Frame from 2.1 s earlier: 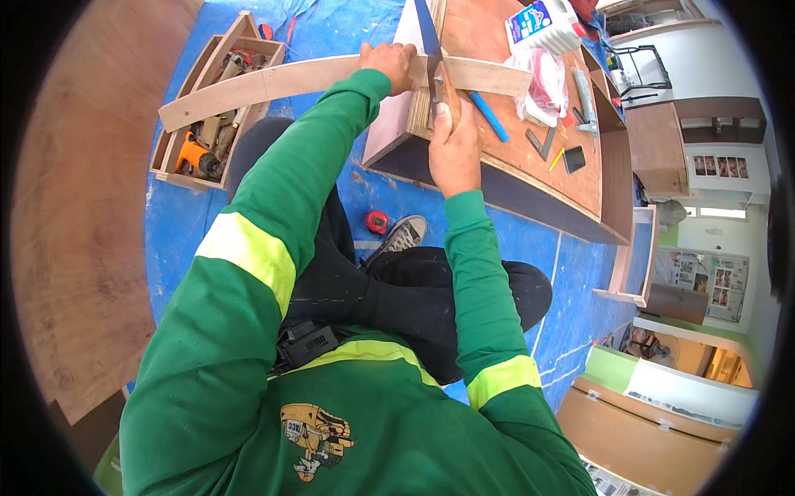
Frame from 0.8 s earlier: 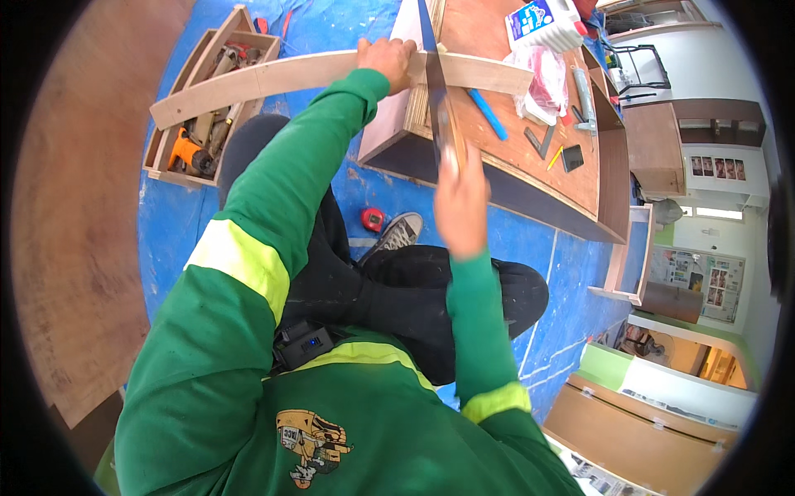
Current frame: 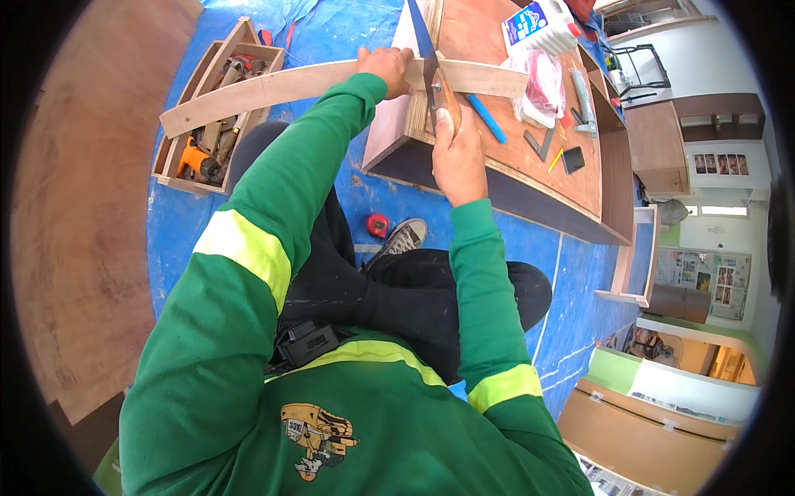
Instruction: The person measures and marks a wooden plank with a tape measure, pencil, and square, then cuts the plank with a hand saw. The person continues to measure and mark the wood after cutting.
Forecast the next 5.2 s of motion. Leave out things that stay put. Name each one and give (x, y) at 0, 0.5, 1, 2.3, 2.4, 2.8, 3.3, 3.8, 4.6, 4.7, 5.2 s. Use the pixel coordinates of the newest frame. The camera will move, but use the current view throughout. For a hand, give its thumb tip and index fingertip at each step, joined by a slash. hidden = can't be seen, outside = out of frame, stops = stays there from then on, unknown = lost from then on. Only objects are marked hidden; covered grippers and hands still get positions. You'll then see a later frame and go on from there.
hand saw with wooden handle: (432, 68) (438, 140) (445, 189) (449, 184) (449, 186) (425, 89) (430, 85) (441, 162) (427, 85) (432, 76) (430, 99)
right hand: (440, 120)/(451, 108) (447, 222)/(459, 200) (452, 285)/(465, 259) (461, 274)/(472, 250) (466, 280)/(476, 256) (434, 148)/(445, 132) (438, 143)/(447, 130) (450, 249)/(462, 227) (437, 144)/(446, 131) (435, 127)/(447, 115) (441, 163)/(447, 150)

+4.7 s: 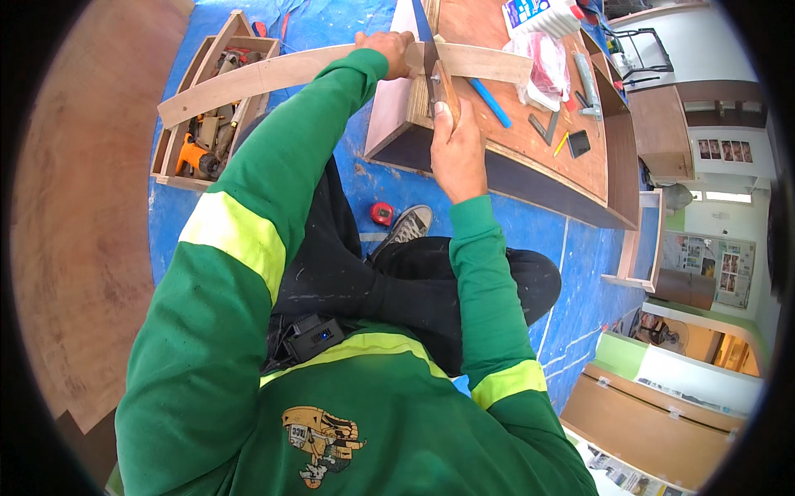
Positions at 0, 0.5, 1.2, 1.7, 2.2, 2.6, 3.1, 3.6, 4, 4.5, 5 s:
hand saw with wooden handle: (432, 60) (431, 83) (428, 58) (437, 116) (443, 170) (423, 84) (427, 60) (430, 86) (445, 163) (426, 100) (422, 58)
right hand: (438, 111)/(449, 99) (444, 148)/(451, 135) (437, 123)/(446, 112) (450, 193)/(460, 173) (456, 270)/(469, 242) (433, 149)/(443, 135) (434, 114)/(444, 107) (444, 148)/(452, 136) (455, 255)/(466, 231) (437, 179)/(449, 159) (432, 116)/(440, 108)

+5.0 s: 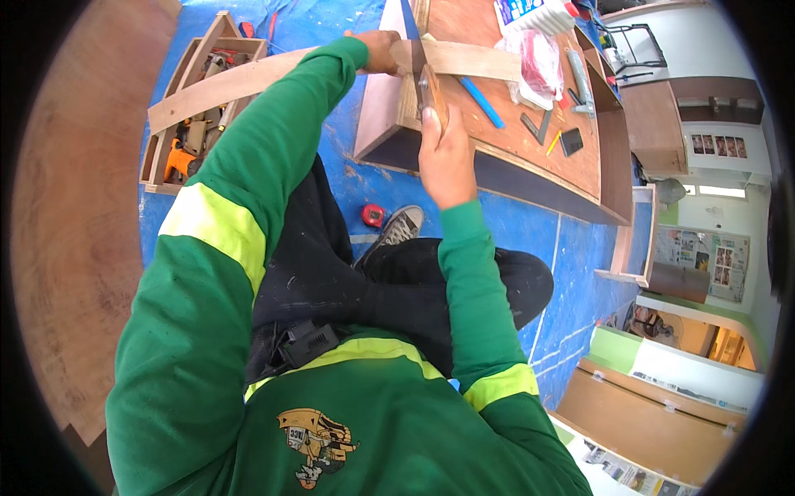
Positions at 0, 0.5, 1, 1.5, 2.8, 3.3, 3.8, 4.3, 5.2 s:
long wooden plank: (294, 66) (313, 67) (312, 68) (316, 68) (304, 68) (269, 45) (243, 59) (251, 64) (225, 69)
hand saw with wooden handle: (420, 62) (428, 75) (436, 134) (442, 186) (437, 168) (393, 24) (336, 44) (341, 52) (346, 144)
left hand: (399, 78)/(396, 49) (402, 78)/(399, 49) (400, 79)/(399, 51) (401, 79)/(401, 51) (404, 81)/(399, 52) (349, 33)/outside (307, 39)/(295, 12) (319, 54)/(306, 22) (294, 55)/(281, 23)
right hand: (429, 122)/(437, 114) (437, 138)/(445, 128) (448, 211)/(457, 191) (452, 277)/(462, 252) (448, 259)/(458, 234) (417, 112)/(430, 87) (361, 138)/(377, 100) (361, 143)/(376, 112) (382, 250)/(396, 206)

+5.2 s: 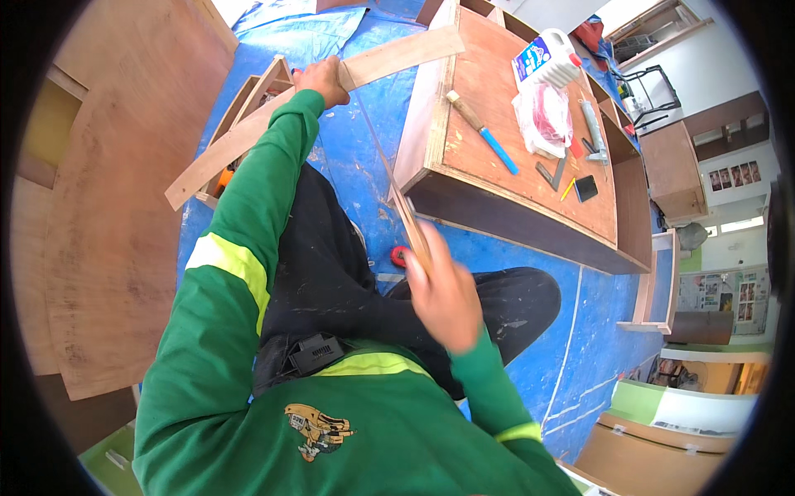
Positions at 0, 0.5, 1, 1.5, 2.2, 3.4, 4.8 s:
long wooden plank: (283, 104) (313, 101) (309, 118) (261, 135) (372, 141) (414, 158) (456, 157)
hand saw with wooden handle: (385, 167) (394, 98) (414, 131) (465, 133) (640, 269) hidden hidden
left hand: (344, 100)/(334, 71) (372, 109)/(367, 79) (381, 125)/(379, 92) (360, 123)/(356, 93) (474, 174)/(483, 126) (403, 114)/(407, 81) (450, 176)/(469, 134)
right hand: (407, 259)/(422, 221) (405, 167)/(419, 146) (427, 208)/(441, 182) (485, 224)/(488, 203) (607, 349)/(597, 336) (563, 264)/(558, 265) (546, 208)/(556, 208)

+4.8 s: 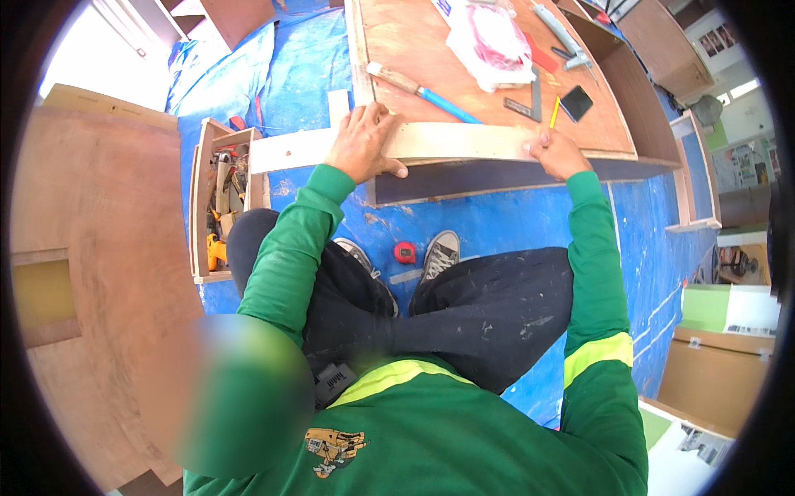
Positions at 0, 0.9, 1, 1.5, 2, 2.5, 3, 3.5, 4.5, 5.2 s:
red tape measure: (405, 253) (407, 259) (408, 259) (409, 263) (401, 216) (426, 176) (459, 113) (421, 131) (282, 114) (281, 130)
yellow pencil: (554, 113) (554, 113) (554, 113) (554, 110) (554, 107) (663, 118) (607, 132) (482, 143) (563, 145) (562, 142)
left hand: (398, 166)/(395, 113) (399, 278)/(418, 256) (394, 277)/(413, 261) (410, 273)/(408, 258) (402, 167)/(430, 198) (425, 129)/(439, 153) (480, 87)/(463, 110) (458, 154)/(438, 90) (298, 116)/(288, 119) (301, 132)/(291, 135)
right hand: (528, 147)/(541, 141) (454, 94)/(462, 92) (446, 92)/(457, 89) (528, 104)/(540, 102) (553, 125)/(558, 124) (636, 127)/(624, 113) (552, 96)/(545, 101) (435, 132)/(432, 136) (542, 137)/(542, 145) (521, 149)/(528, 153)

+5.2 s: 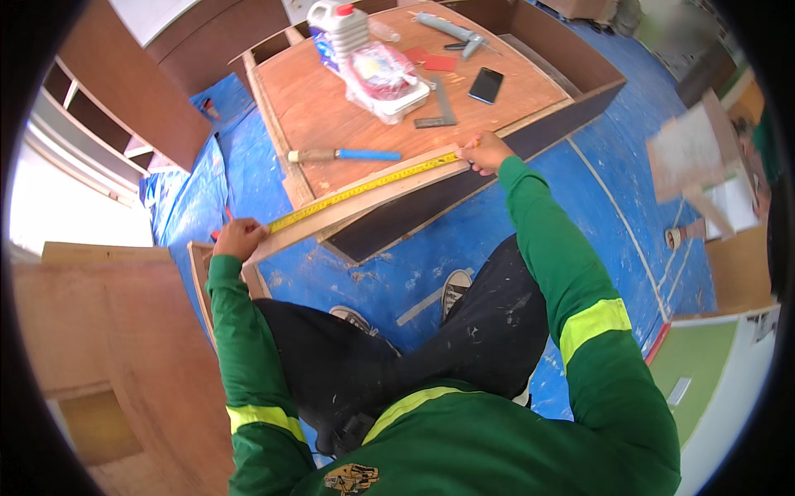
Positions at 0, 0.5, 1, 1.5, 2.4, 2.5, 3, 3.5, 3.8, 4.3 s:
yellow pencil: (480, 130) (476, 129) (389, 158) (394, 151) (386, 157) (385, 157) (385, 157) (385, 155) (385, 155) (389, 148)
right hand: (456, 154)/(466, 154) (437, 131)/(434, 137) (363, 179)/(369, 179) (368, 175)/(374, 176) (364, 183)/(370, 182) (363, 184)/(369, 182) (363, 182)/(368, 182) (363, 183)/(369, 182) (361, 182)/(368, 182) (361, 173)/(368, 176)

